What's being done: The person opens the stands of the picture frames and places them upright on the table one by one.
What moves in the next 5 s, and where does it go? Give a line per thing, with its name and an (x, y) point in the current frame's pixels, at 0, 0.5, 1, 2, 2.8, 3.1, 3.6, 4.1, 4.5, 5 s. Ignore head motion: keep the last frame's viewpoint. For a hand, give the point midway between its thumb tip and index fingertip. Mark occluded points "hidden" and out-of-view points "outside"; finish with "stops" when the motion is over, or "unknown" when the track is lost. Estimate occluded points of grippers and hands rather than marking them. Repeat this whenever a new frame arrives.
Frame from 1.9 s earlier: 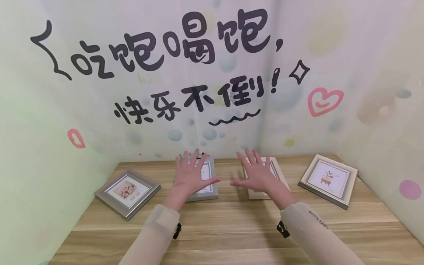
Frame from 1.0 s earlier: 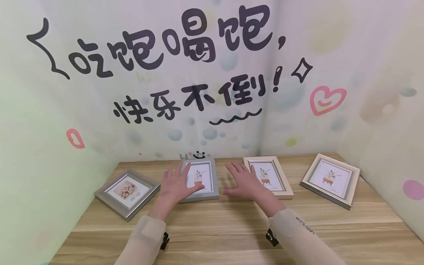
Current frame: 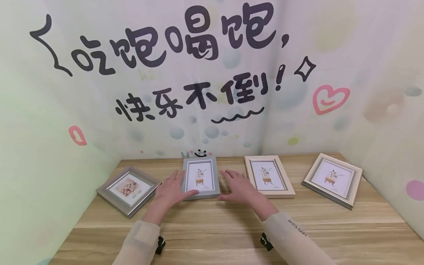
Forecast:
gray picture frame with plant print: (200, 176) (200, 176) (200, 176) (200, 177) (201, 177) (202, 175) (204, 171) (208, 171) (209, 172) (209, 175)
left hand: (190, 180) (189, 181) (187, 182) (182, 189) (181, 187) (182, 187) (183, 183) (189, 178) (191, 177) (192, 162)
right hand: (218, 184) (217, 184) (216, 185) (213, 188) (218, 186) (219, 187) (221, 189) (223, 191) stops

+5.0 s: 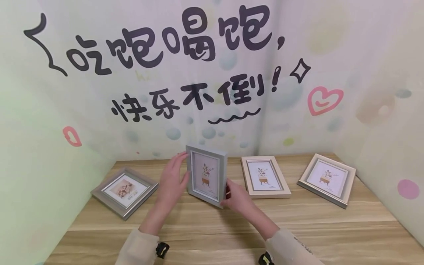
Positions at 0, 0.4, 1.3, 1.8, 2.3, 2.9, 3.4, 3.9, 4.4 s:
gray picture frame with plant print: (206, 175) (207, 180) (208, 185) (204, 188) (196, 190) (191, 188) stops
left hand: (189, 163) (206, 162) (205, 167) (200, 170) (191, 172) stops
right hand: (219, 193) (219, 194) (217, 202) (212, 206) (206, 213) (197, 183) (193, 183) (195, 183) (197, 183)

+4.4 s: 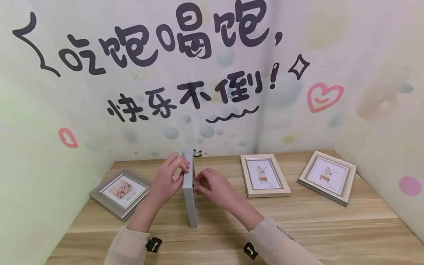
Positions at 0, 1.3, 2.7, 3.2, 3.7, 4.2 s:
gray picture frame with plant print: (189, 189) (191, 184) (193, 178) (191, 179) stops
left hand: (186, 171) (181, 165) (176, 161) (181, 168) stops
right hand: (195, 184) (202, 205) (203, 201) (202, 202) (206, 204) (203, 208)

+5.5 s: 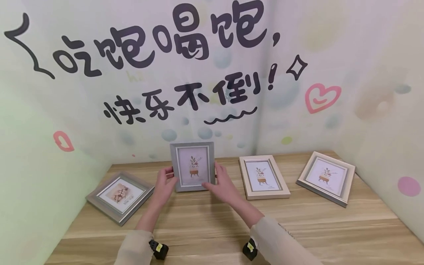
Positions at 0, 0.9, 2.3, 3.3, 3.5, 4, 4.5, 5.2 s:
left hand: (175, 172) (175, 172) (180, 173) (207, 178) (211, 179) (223, 183) (235, 188) (247, 192)
right hand: (207, 172) (209, 170) (219, 175) (237, 181) (242, 180) (258, 179) (274, 180) (286, 184)

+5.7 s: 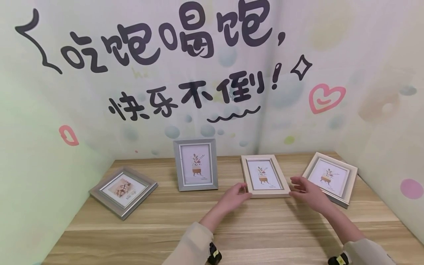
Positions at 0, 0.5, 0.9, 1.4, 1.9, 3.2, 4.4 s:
cream picture frame with plant print: (264, 175) (265, 175) (265, 175) (264, 174) (262, 175) (257, 166) (256, 168)
left hand: (249, 189) (251, 193) (249, 192) (246, 189) (244, 188) (236, 185) (236, 173)
right hand: (288, 186) (284, 188) (285, 188) (284, 184) (284, 187) (277, 184) (267, 192)

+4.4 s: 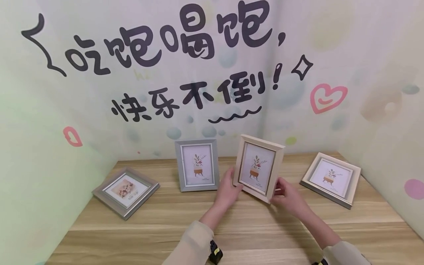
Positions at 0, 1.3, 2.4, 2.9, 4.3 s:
cream picture frame with plant print: (258, 168) (254, 173) (242, 180) (238, 179) (237, 178)
left hand: (237, 174) (262, 165) (244, 177) (238, 177) (237, 177)
right hand: (268, 192) (256, 199) (245, 206) (244, 179) (239, 173)

